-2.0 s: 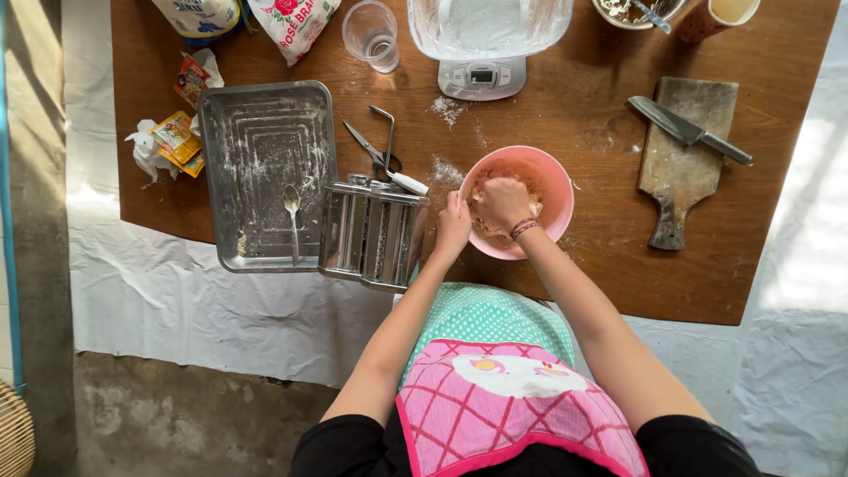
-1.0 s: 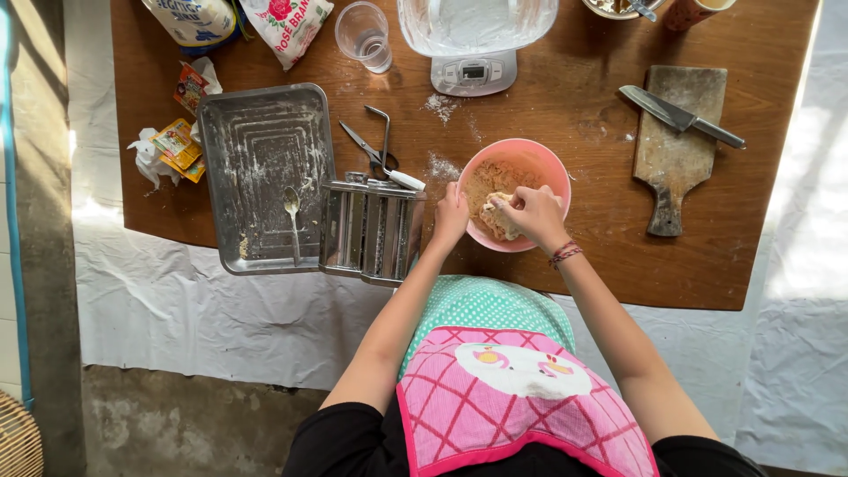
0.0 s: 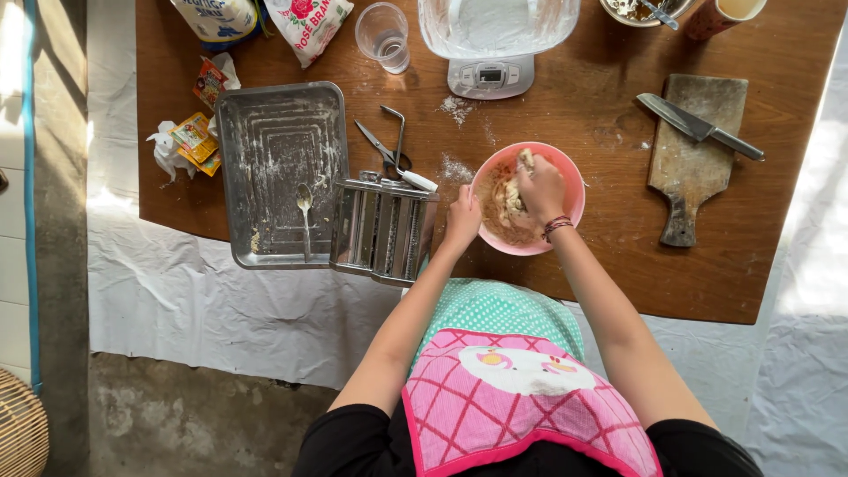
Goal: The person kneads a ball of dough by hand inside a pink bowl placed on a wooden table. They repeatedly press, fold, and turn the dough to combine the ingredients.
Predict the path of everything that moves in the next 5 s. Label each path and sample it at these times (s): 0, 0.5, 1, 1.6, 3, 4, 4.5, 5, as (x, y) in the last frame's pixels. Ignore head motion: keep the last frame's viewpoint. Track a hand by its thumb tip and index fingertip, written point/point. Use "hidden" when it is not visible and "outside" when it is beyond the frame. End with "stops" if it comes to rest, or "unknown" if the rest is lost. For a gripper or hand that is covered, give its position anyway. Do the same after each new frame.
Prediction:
pale dough ball: (517, 189) (520, 196) (506, 203) (534, 213) (505, 224) (504, 188) (505, 205) (534, 217)
right hand: (517, 169)/(525, 169) (537, 195)/(521, 169) (501, 195)/(515, 175) (481, 214)/(484, 192) (495, 217)/(512, 203) (508, 163)/(517, 163) (521, 206)/(513, 193) (483, 219)/(493, 209)

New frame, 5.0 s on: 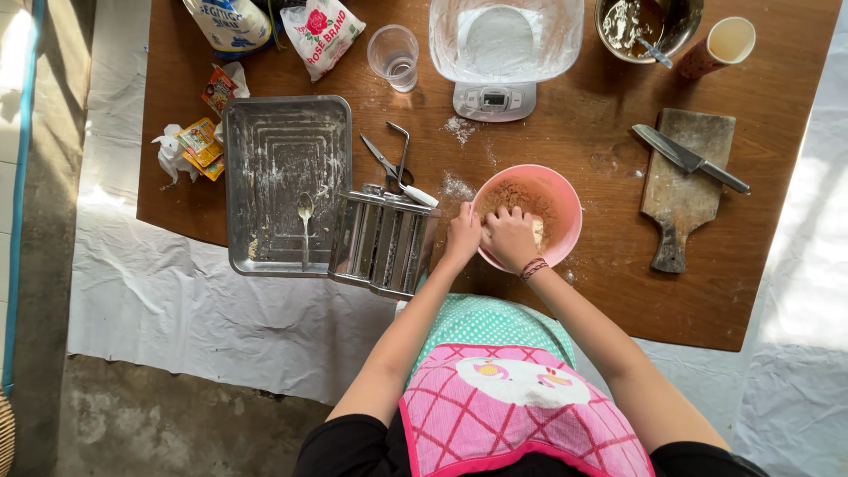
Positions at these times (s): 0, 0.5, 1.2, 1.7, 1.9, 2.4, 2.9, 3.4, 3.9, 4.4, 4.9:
pale dough ball: (530, 232) (532, 222) (508, 223) (508, 222) (509, 225) (512, 222) (515, 221) (504, 226) (504, 230) stops
right hand: (481, 232)/(490, 222) (478, 195)/(491, 208) (516, 199)/(499, 194) (543, 220)/(538, 215) (547, 225)/(543, 223) (542, 220)/(545, 211) (536, 215)/(530, 208) (500, 197)/(510, 202) (488, 204)/(493, 201) (485, 196)/(488, 196) (505, 213)/(515, 221)

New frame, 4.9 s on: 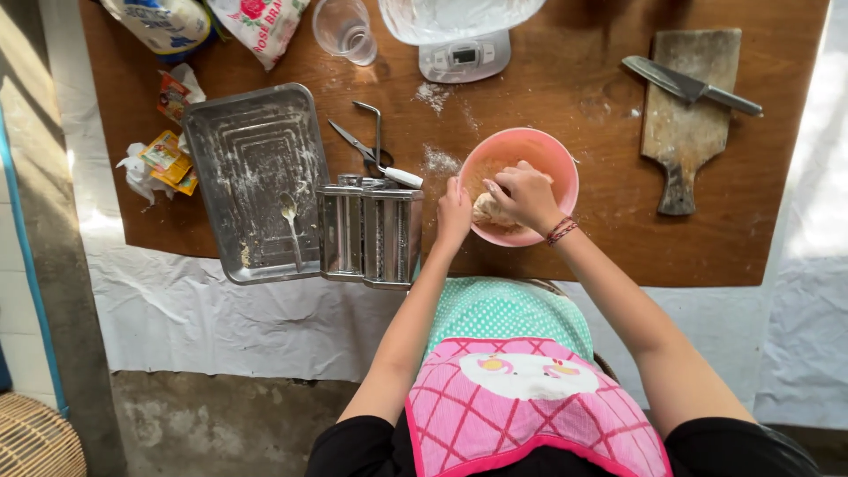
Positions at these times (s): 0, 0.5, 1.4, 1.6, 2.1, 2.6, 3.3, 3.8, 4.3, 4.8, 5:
pale dough ball: (493, 208) (530, 197) (500, 208) (499, 203) (498, 198) (503, 197) (495, 202) (493, 203) (483, 203) (496, 195) (498, 197)
left hand: (463, 190)/(462, 183) (461, 188)/(462, 182) (462, 187)/(465, 184) (461, 185)/(463, 183) (464, 182)/(466, 181) (465, 184)/(465, 183) (465, 183)/(467, 182) (463, 184)/(467, 182) (483, 220)/(470, 214) (464, 175)/(459, 166) (474, 161)/(473, 156)
right hand: (489, 186)/(501, 192) (478, 210)/(488, 203) (469, 191)/(470, 176) (467, 183)/(472, 167) (515, 166)/(534, 175) (516, 181)/(523, 185) (483, 170)/(486, 161) (475, 170)/(481, 169) (475, 162)/(481, 162) (513, 175)/(511, 170) (504, 174)/(516, 166)

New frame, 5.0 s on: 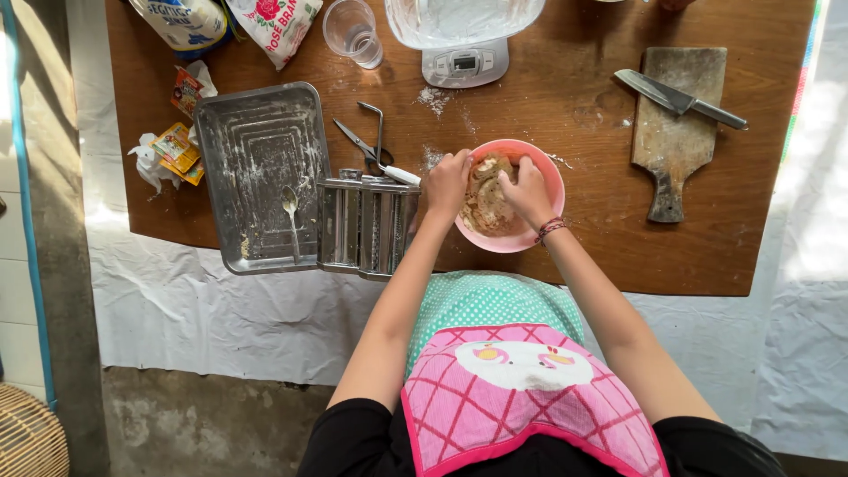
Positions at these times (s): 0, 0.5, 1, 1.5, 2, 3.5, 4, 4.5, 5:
pale dough ball: (493, 196) (497, 202) (491, 218) (514, 202) (493, 214) (516, 212) (512, 206) (491, 210) (497, 213)
right hand: (499, 174)/(512, 167) (493, 159)/(502, 179) (483, 222)/(488, 205) (467, 212)/(479, 203) (464, 200)/(475, 189) (467, 209)/(481, 203) (463, 215)/(471, 204) (453, 202)/(466, 194) (478, 216)/(485, 206)

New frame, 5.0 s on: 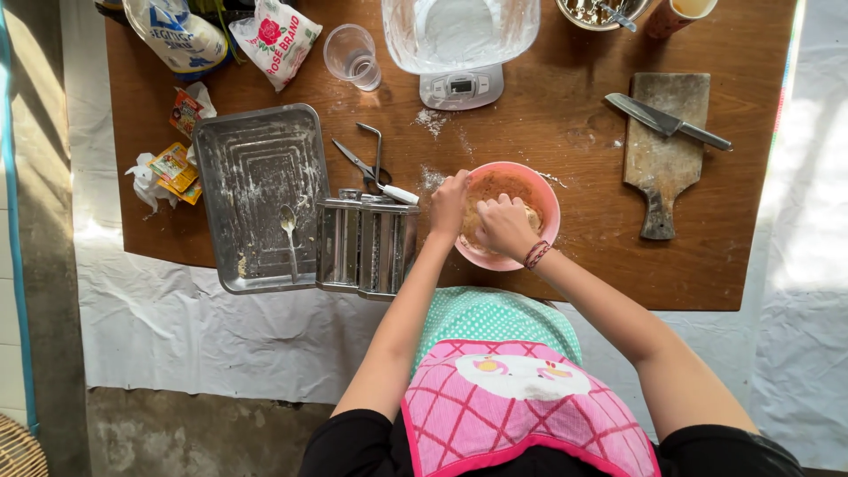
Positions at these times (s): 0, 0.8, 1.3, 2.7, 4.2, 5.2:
pale dough ball: (498, 225) (510, 211) (500, 223) (519, 223) (500, 208) (523, 222)
right hand: (479, 229)/(486, 218) (472, 227)/(484, 222) (467, 207)/(474, 204) (467, 240)/(479, 227) (487, 211)/(494, 200) (470, 245)/(481, 238)

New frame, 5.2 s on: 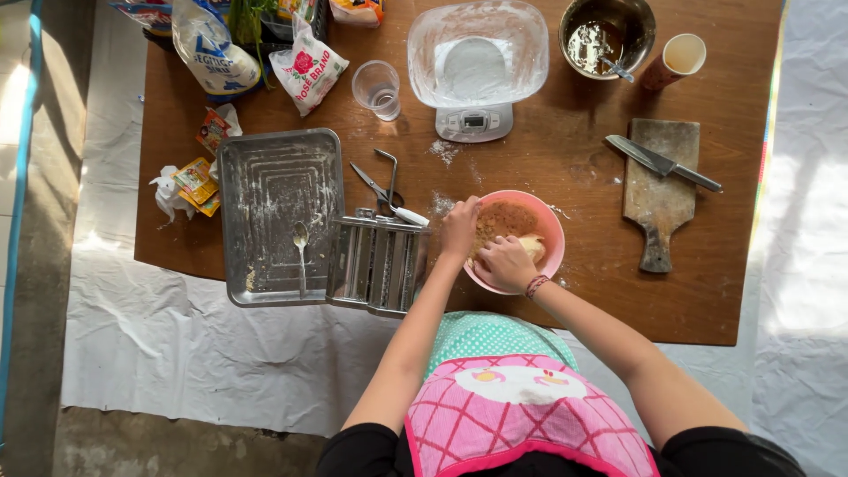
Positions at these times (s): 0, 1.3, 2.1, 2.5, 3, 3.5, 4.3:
pale dough ball: (526, 248) (534, 241) (523, 236) (515, 240) (498, 252) (504, 253) (495, 256)
right hand: (475, 268)/(486, 262) (486, 261)/(506, 258) (474, 266)/(480, 256) (467, 247)/(471, 240) (505, 238)/(517, 225) (519, 265)/(529, 238) (478, 233)/(484, 233)

